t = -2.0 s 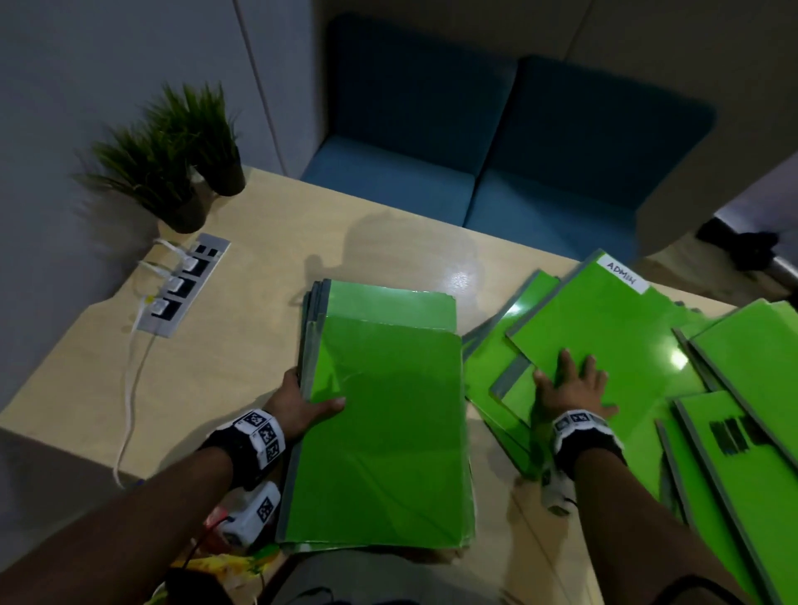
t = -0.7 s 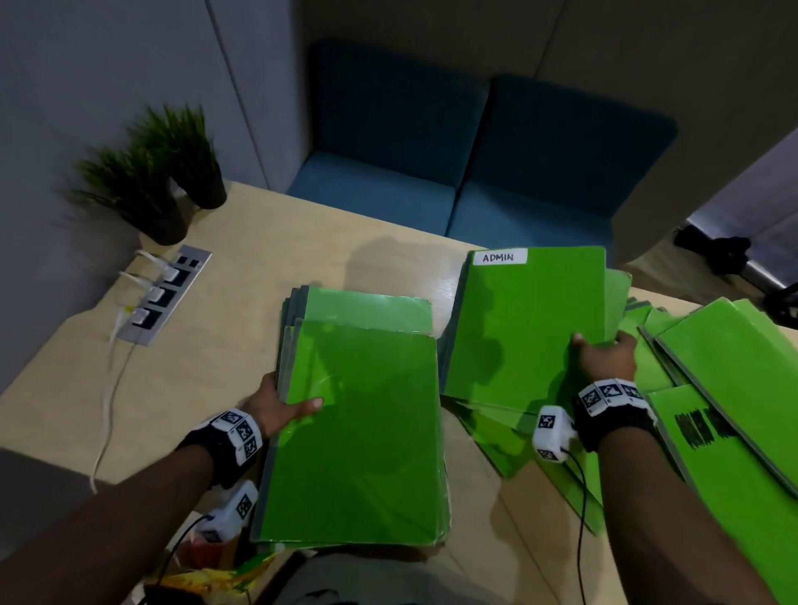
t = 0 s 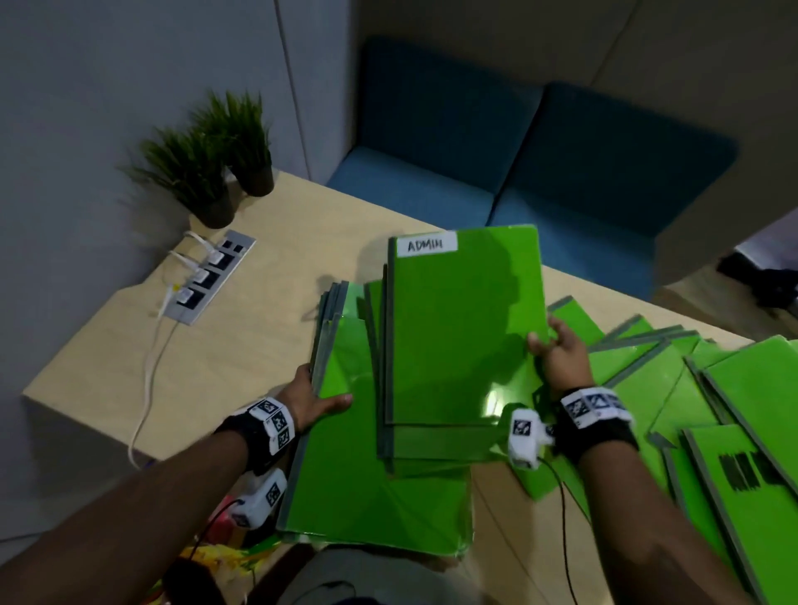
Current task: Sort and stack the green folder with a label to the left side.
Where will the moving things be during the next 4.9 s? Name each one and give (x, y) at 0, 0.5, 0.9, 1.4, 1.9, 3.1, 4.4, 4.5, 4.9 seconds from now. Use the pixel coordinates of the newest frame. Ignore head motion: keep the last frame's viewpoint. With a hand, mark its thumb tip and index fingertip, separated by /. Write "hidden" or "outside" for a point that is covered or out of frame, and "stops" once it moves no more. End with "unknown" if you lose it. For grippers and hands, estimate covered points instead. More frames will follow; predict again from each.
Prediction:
green folders with ADMIN label: (465, 331) (402, 388) (384, 398) (382, 423) (392, 436) (414, 455) stops
green folders with black scribble: (761, 518) (761, 518) (761, 518) (761, 518) (761, 518) (735, 535) (583, 486) (602, 438) (455, 419)
left hand: (351, 395)/(313, 366) (346, 374)/(312, 365) (354, 397)/(313, 364) (358, 386)/(315, 366) (354, 386)/(313, 375) (343, 388)/(341, 380) (362, 397)/(339, 399) (363, 396)/(340, 400) (353, 386)/(326, 390)
right hand: (530, 338)/(537, 318) (464, 390)/(483, 359) (398, 327)/(412, 289) (392, 338)/(401, 317) (440, 353)/(459, 338) (669, 464)/(678, 448) (632, 415)/(663, 410) (651, 373)/(687, 365) (508, 361)/(532, 354)

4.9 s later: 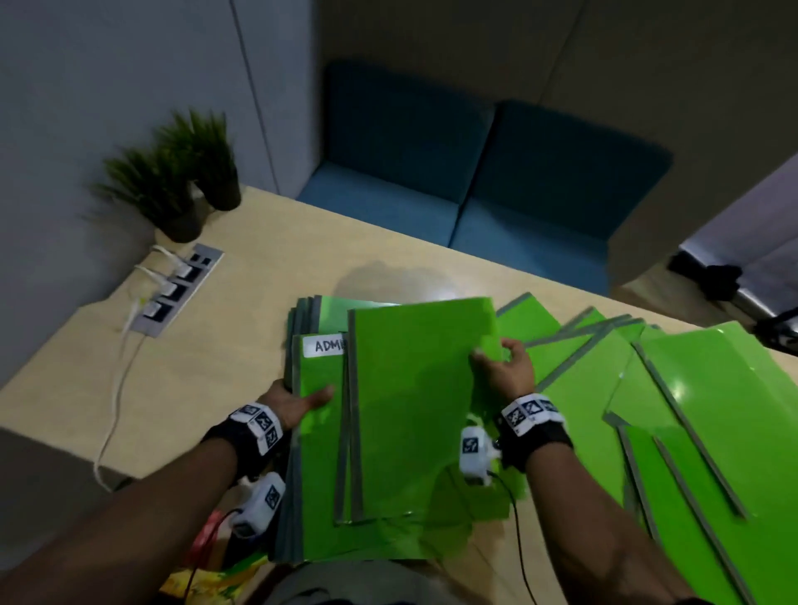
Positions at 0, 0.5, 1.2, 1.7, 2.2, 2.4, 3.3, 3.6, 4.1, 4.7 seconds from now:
green folders with black scribble: (424, 409) (381, 433) (384, 438) (384, 438) (384, 438) (384, 438) hidden hidden hidden hidden
plain green folders with grey spines: (723, 412) (723, 412) (709, 430) (602, 447) (577, 481) (566, 474) (383, 423) (386, 422) (391, 429) (382, 443)
left hand: (325, 386)/(300, 395) (343, 382)/(285, 382) (331, 386)/(288, 389) (338, 385)/(298, 393) (335, 391)/(298, 393) (339, 390)/(300, 392) (334, 369)/(307, 401) (340, 387)/(281, 382) (347, 388)/(294, 347) (348, 393)/(293, 347)
right hand: (472, 353)/(494, 345) (456, 367)/(457, 366) (605, 448)/(618, 446) (636, 466)/(702, 475) (628, 479)/(686, 453) (621, 475)/(662, 451) (428, 417)/(442, 403) (430, 358)/(453, 343) (407, 347)/(431, 321) (535, 359)/(547, 341)

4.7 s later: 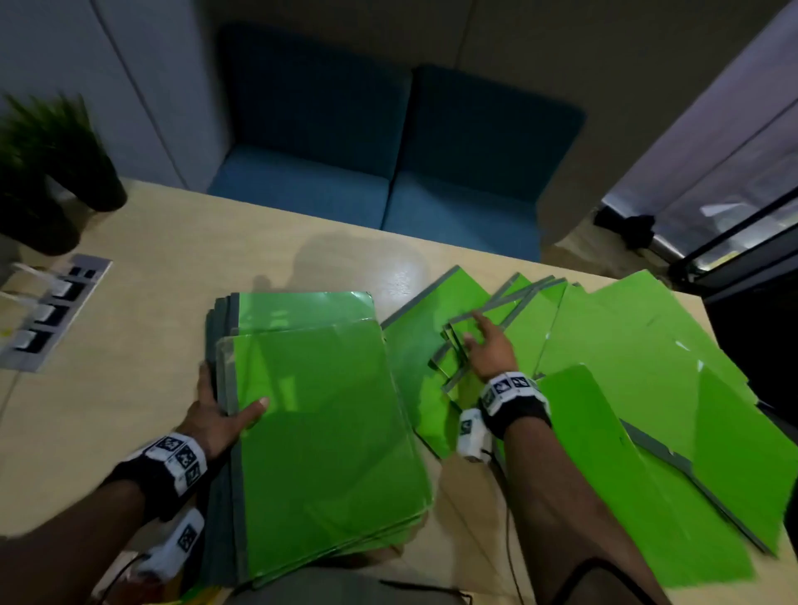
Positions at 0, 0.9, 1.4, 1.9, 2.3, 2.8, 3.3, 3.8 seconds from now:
plain darker green folders: (598, 468) (549, 464) (540, 449) (474, 359) (343, 408) (320, 431) stops
green folders with DOCUMENT label: hidden hidden hidden hidden (638, 475) (638, 475) (613, 473) (501, 460)
left hand: (270, 400)/(204, 358) (255, 401)/(210, 364) (261, 402)/(209, 365) (271, 401)/(205, 365) (256, 390)/(203, 367) (269, 405)/(204, 364) stops
right hand: (462, 334)/(473, 314) (537, 415)/(571, 386) (540, 402)/(573, 368) (507, 311)/(511, 292) (378, 362)/(415, 354) (501, 358)/(527, 348) (499, 392)/(519, 381) (519, 402)/(560, 397)

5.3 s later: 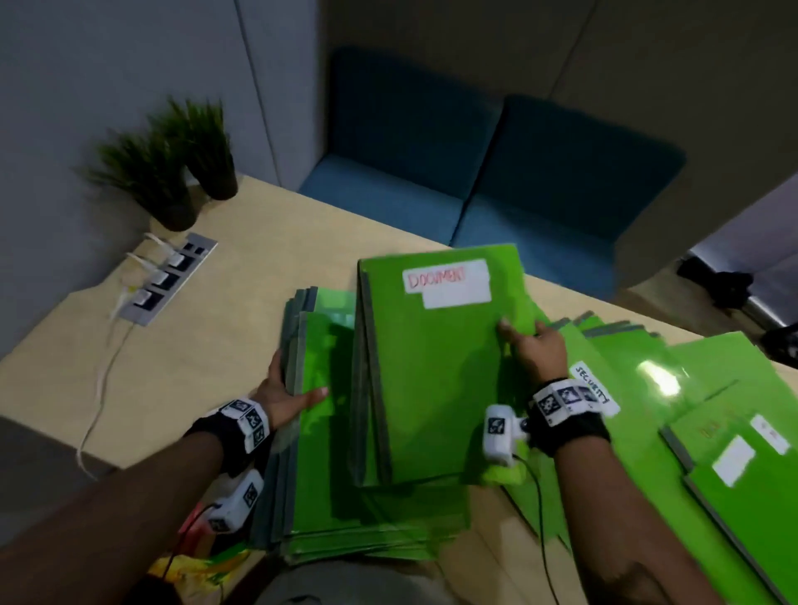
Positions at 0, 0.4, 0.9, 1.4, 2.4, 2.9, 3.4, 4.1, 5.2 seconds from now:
green folders with DOCUMENT label: (443, 368) (381, 417) (373, 435) (373, 435) (373, 435) (373, 435) (373, 435) (373, 435) hidden
green folders with SECURITY label: (611, 424) (611, 424) (611, 424) (554, 425) (555, 392) (534, 373) (541, 369) (427, 298) (369, 438)
green folders with HR label: (648, 374) (648, 374) (648, 374) (648, 374) (648, 374) (648, 374) hidden hidden (582, 383)
left hand: (330, 385)/(277, 347) (325, 384)/(274, 351) (328, 386)/(277, 348) (324, 387)/(277, 348) (325, 386)/(281, 348) (337, 390)/(283, 347) (333, 385)/(277, 348) (329, 381)/(277, 347) (328, 403)/(283, 348)
right hand: (497, 321)/(510, 328) (404, 342)/(439, 309) (472, 325)/(490, 323) (576, 428)/(633, 465) (589, 380)/(623, 404) (563, 370)/(610, 371) (582, 362)/(606, 373) (501, 263)/(497, 246) (492, 377)/(510, 365)

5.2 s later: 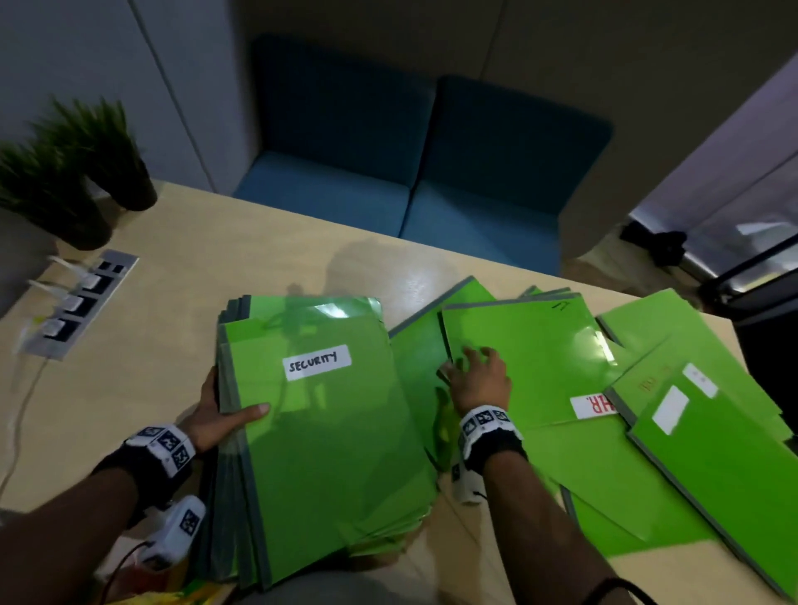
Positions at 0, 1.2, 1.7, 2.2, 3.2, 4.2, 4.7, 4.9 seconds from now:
green folders with HR label: (530, 359) hidden hidden (505, 358) (401, 349) (324, 418) (328, 427) (330, 429)
left hand: (271, 416)/(222, 363) (274, 408)/(220, 364) (270, 411)/(220, 365) (276, 412)/(219, 364) (264, 391)/(216, 368) (263, 375)/(218, 362) stops

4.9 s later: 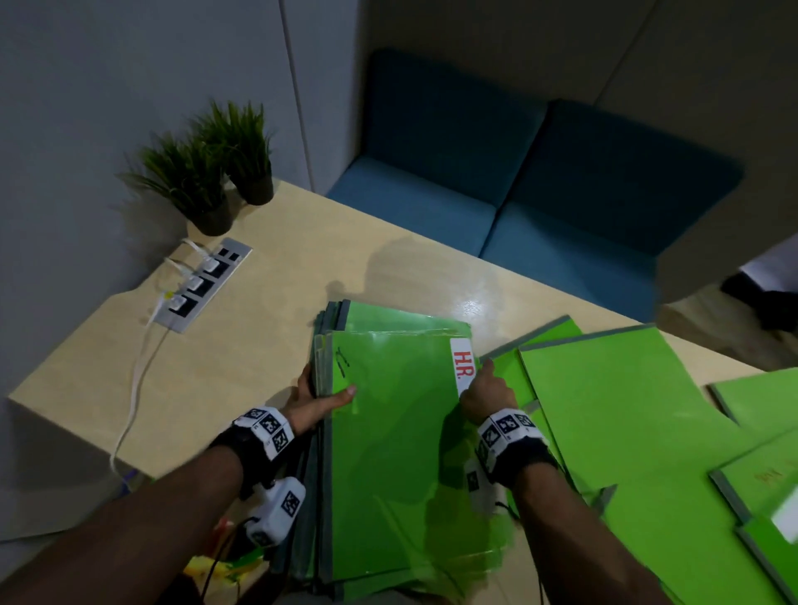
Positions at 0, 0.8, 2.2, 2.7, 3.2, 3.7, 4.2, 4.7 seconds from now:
green folders with HR label: (409, 452) (399, 457) (397, 468) stops
plain light green folders: (611, 405) (611, 405) (622, 406) (590, 423) (587, 428) (573, 422) (630, 323) (420, 431)
left hand: (360, 390)/(310, 360) (360, 393)/(309, 362) (360, 403)/(308, 367) (358, 403)/(310, 368) (360, 401)/(317, 369) (369, 411)/(314, 366) (366, 408)/(312, 366) (347, 391)/(305, 369)
right hand: (472, 391)/(491, 366) (453, 360)/(473, 380) (575, 415)/(609, 410) (592, 474)/(687, 493) (638, 492)/(680, 500) (619, 466)/(695, 467) (693, 353)/(716, 334) (492, 448)/(503, 419)

